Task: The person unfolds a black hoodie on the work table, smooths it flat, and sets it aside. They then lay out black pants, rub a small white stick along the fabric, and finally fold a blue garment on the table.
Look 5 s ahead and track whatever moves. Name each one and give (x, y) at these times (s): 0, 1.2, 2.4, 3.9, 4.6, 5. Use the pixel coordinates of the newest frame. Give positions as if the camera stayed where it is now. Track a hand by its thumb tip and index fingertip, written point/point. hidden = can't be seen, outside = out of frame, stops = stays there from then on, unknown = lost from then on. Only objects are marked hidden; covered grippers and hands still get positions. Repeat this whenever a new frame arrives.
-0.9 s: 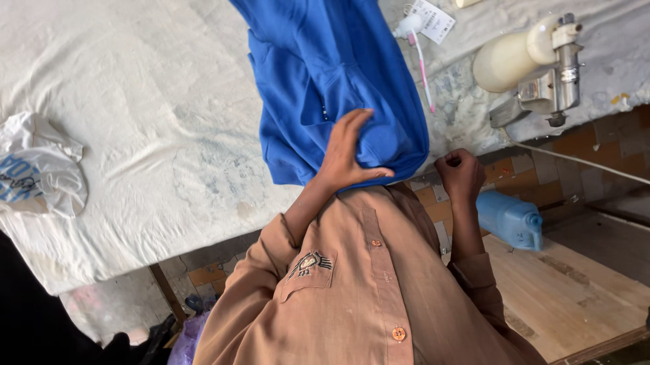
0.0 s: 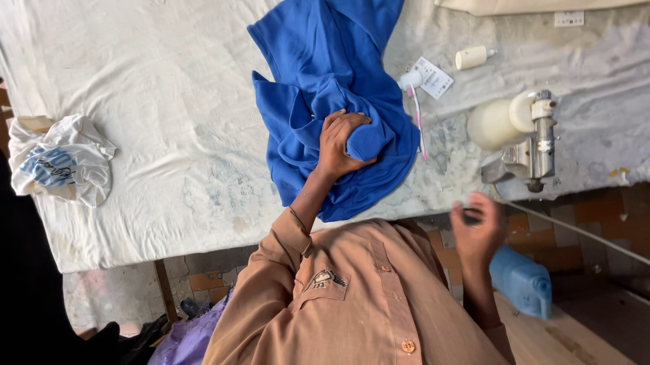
metal spray gun with white tank: (521, 134) (415, 246) (411, 259) (522, 152) stops
left hand: (377, 158)/(368, 124) (375, 150)/(372, 118) (379, 147)/(374, 113) (372, 158)/(359, 123) (377, 179)/(369, 139) (376, 174)/(368, 135)
right hand: (458, 204)/(478, 198) (401, 258)/(418, 258) (399, 266)/(412, 256) (496, 163)/(525, 163) (446, 188)/(452, 188) (474, 55)/(501, 67)

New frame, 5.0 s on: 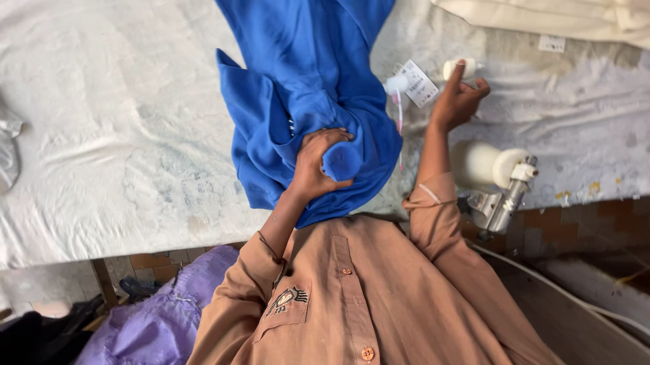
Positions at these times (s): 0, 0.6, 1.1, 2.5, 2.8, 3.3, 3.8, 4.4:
blue garment: (313, 99) (310, 102) (312, 105) (310, 98) (309, 95) (312, 96) (313, 91) (315, 82)
metal spray gun with white tank: (500, 182) (500, 182) (500, 182) (500, 182) (500, 182) (500, 182) (491, 179) (426, 293)
small white squeeze bottle: (461, 69) (447, 89) (368, 172) (452, 96) (447, 83) (446, 76) stops
left hand: (352, 180)/(348, 139) (351, 176)/(348, 133) (358, 178)/(354, 135) (355, 174)/(352, 133) (353, 171)/(349, 130) (352, 164)/(345, 124) (354, 159)/(348, 121) (346, 154)/(353, 119)
right hand: (458, 60)/(480, 76) (430, 90)/(464, 82) (378, 172)/(376, 164) (442, 93)/(467, 80) (438, 78)/(462, 69) (419, 136)/(441, 128) (453, 181)/(484, 176) (401, 271)/(413, 261)

